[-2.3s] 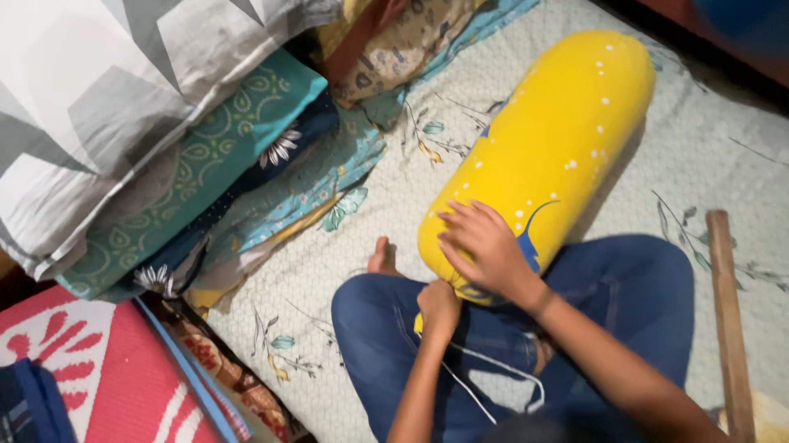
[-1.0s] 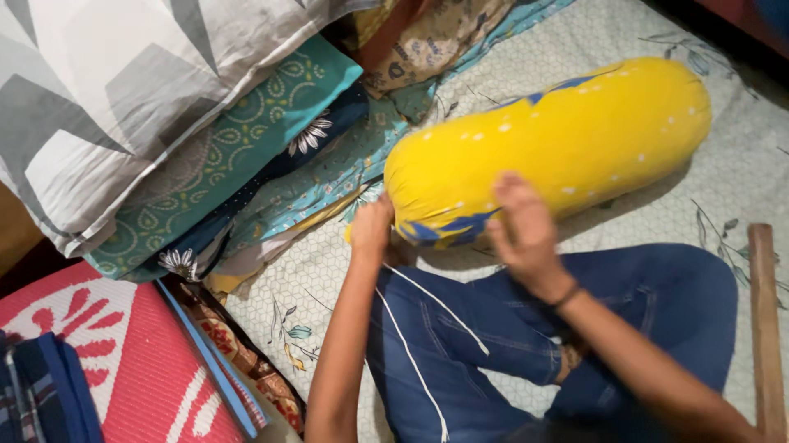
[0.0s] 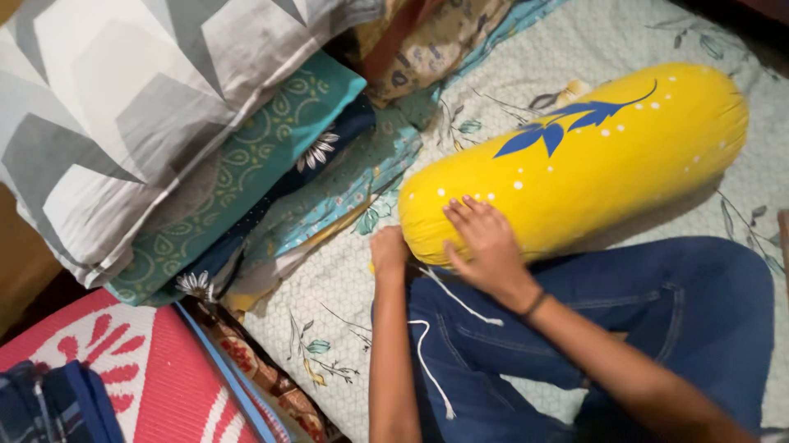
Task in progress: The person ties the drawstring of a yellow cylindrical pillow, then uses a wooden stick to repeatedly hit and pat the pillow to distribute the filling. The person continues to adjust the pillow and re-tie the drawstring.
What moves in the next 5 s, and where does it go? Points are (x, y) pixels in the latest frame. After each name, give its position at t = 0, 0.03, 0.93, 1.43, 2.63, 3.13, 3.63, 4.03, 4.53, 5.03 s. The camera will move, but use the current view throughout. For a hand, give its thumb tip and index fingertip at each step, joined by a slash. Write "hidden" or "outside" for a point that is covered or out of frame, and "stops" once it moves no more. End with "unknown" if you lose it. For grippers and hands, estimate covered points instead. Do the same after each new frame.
yellow cylindrical pillow with drawstring: (573, 162) (572, 166) (552, 171) (498, 180) (522, 173) (529, 173) (504, 172) (519, 171) (502, 174) (514, 174)
wooden stick: (785, 246) (785, 246) (785, 246) (785, 246) (785, 246) (785, 246) (785, 246) (785, 246) (785, 246) (734, 323)
left hand: (401, 238)/(400, 241) (398, 237)/(398, 240) (403, 240)/(396, 243) (369, 258)/(357, 256) (373, 244)/(369, 227) (377, 235)/(372, 234) (372, 230)/(366, 238) (364, 235)/(362, 236) (373, 235)/(367, 243) (380, 242)/(376, 246)
right hand: (453, 235)/(453, 208) (466, 228)/(464, 208) (457, 184)/(457, 161) (515, 189)/(514, 151) (511, 159)/(513, 128) (504, 144)/(505, 120) (598, 102)/(556, 64) (422, 224)/(419, 192) (766, 321)/outside (718, 333)/(719, 287)

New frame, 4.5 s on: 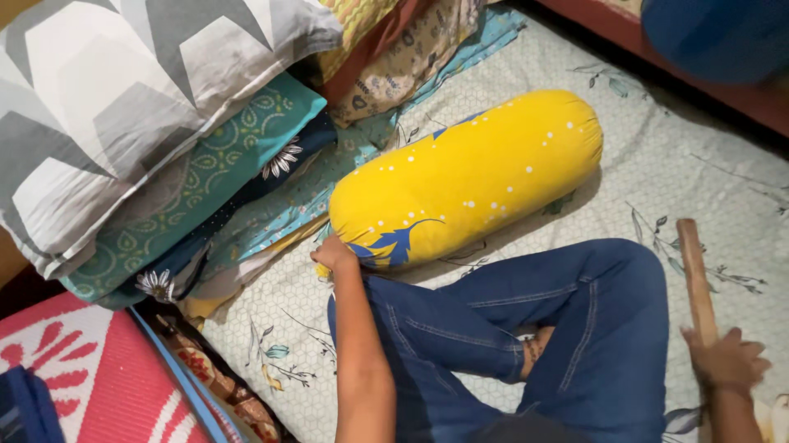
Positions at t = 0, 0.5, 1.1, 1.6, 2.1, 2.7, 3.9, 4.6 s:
yellow cylindrical pillow with drawstring: (466, 180) (476, 178) (483, 168) (485, 178) (484, 161) (482, 172) (472, 180) (466, 173)
wooden stick: (703, 314) (623, 265) (421, 246) (426, 278) (420, 267) (433, 265) (483, 227) (593, 167)
left hand: (346, 231)/(341, 239) (353, 236)/(349, 241) (360, 242)/(359, 246) (362, 243)/(357, 245) (357, 234)/(353, 240) (358, 242)/(355, 246) (353, 244)/(351, 248) (352, 239)/(350, 243)
right hand: (683, 304)/(736, 314) (621, 290)/(625, 256) (406, 250)/(390, 218) (414, 275)/(398, 247) (410, 274)/(395, 245) (423, 264)/(414, 231) (488, 251)/(496, 210) (572, 196)/(576, 166)

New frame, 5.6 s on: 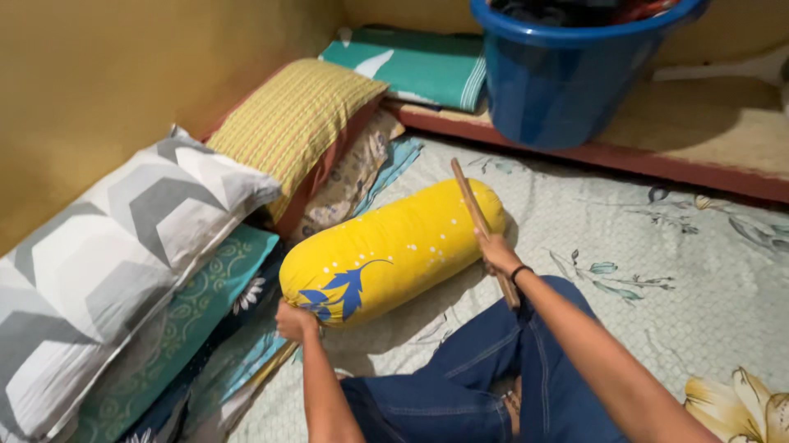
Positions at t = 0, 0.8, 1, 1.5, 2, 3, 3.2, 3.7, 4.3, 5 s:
yellow cylindrical pillow with drawstring: (392, 250) (397, 272) (393, 281) (403, 270) (406, 257) (392, 239) (394, 240) (386, 245) (390, 253) (387, 252)
wooden stick: (485, 234) (501, 217) (502, 225) (481, 173) (482, 224) (316, 305) (240, 235) (262, 238) (229, 211) (342, 229)
left hand: (290, 300)/(290, 302) (308, 328)/(300, 331) (299, 339)/(302, 350) (310, 334)/(312, 341) (320, 322)/(320, 309) (326, 344)/(321, 333) (330, 345)/(327, 339) (324, 349)/(323, 342) (327, 353)/(326, 348) (327, 356)/(325, 351)
right hand: (475, 225)/(481, 248) (487, 223)/(491, 230) (486, 250)/(492, 257) (492, 220)/(487, 224) (490, 249)/(492, 251) (376, 337)/(387, 331) (397, 295)/(395, 283) (400, 284)/(409, 281) (412, 244)/(418, 240) (434, 239)/(437, 234)

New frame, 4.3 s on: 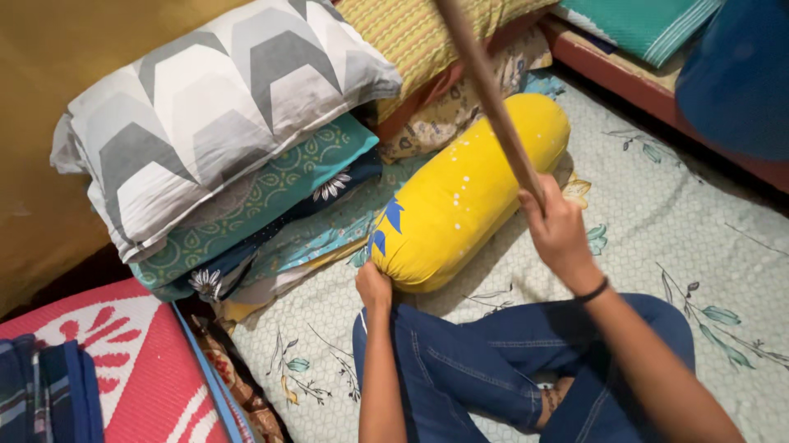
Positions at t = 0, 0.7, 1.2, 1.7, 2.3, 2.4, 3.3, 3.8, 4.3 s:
yellow cylindrical pillow with drawstring: (469, 192) (466, 189) (464, 188) (468, 189) (470, 181) (471, 182) (494, 223) (477, 221) (520, 247)
wooden stick: (512, 148) (525, 189) (550, 161) (592, 134) (611, 222) (596, 223) (611, 235) stops
left hand: (376, 267)/(376, 262) (374, 270)/(374, 264) (376, 267)/(374, 258) (375, 268)/(374, 255) (380, 254)/(401, 230) (383, 258)/(416, 233) (492, 334)/(466, 295) (484, 359)/(477, 337) (489, 385)/(497, 335)
right hand: (522, 200)/(526, 196) (537, 199)/(540, 193) (560, 173)/(566, 175) (585, 154)/(590, 159) (600, 219)/(602, 226) (588, 214)/(594, 217) (570, 204)/(558, 200) (451, 258)/(457, 226) (565, 155)/(556, 138)

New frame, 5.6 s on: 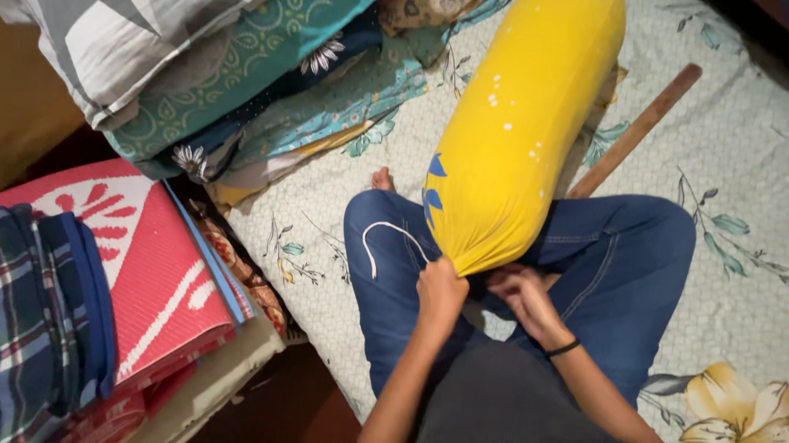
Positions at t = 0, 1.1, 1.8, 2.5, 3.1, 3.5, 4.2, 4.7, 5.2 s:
yellow cylindrical pillow with drawstring: (520, 123) (513, 143) (507, 149) (516, 140) (516, 144) (519, 145) (511, 146) (517, 150) (517, 152)
left hand: (454, 273)/(449, 268) (475, 262)/(488, 268) (472, 264)/(476, 273) (459, 257)/(468, 276) (457, 251)/(464, 270) (460, 255)/(466, 274) (451, 259)/(460, 276) (453, 262)/(467, 277) (467, 280)/(471, 287)
right hand: (512, 273)/(501, 265) (471, 310)/(485, 283) (555, 344)/(554, 336) (431, 203)/(420, 185) (456, 286)/(447, 269) (446, 270)/(426, 255) (446, 273)/(441, 258) (449, 288)/(445, 281) (482, 287)/(473, 284)

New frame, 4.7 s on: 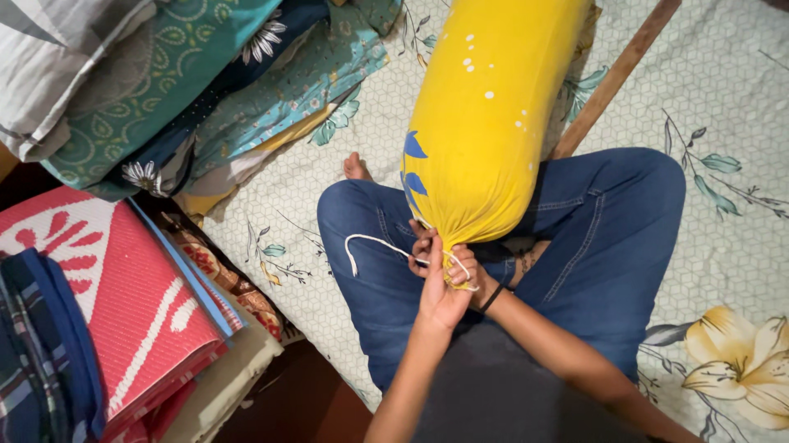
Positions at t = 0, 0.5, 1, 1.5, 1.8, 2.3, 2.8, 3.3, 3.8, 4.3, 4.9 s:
yellow cylindrical pillow with drawstring: (491, 105) (490, 108) (486, 107) (486, 108) (490, 112) (485, 117) (481, 112) (474, 106) (486, 107) (481, 112) (481, 100)
left hand: (436, 238)/(453, 253) (452, 258)/(457, 263) (446, 254)/(437, 240) (451, 254)/(437, 242) (454, 259)/(454, 258) (435, 249)/(462, 263) (453, 255)/(453, 257) (440, 244)/(425, 236) (444, 243)/(428, 234) (447, 240)/(439, 239) (439, 250)/(435, 241)
right hand: (439, 262)/(434, 255) (471, 259)/(462, 257) (493, 240)/(493, 230) (454, 257)/(448, 251) (422, 229)/(411, 234) (435, 222)/(424, 227) (495, 241)/(490, 231) (429, 222)/(420, 214) (404, 229)/(399, 221) (480, 259)/(472, 248) (472, 252)/(463, 242)

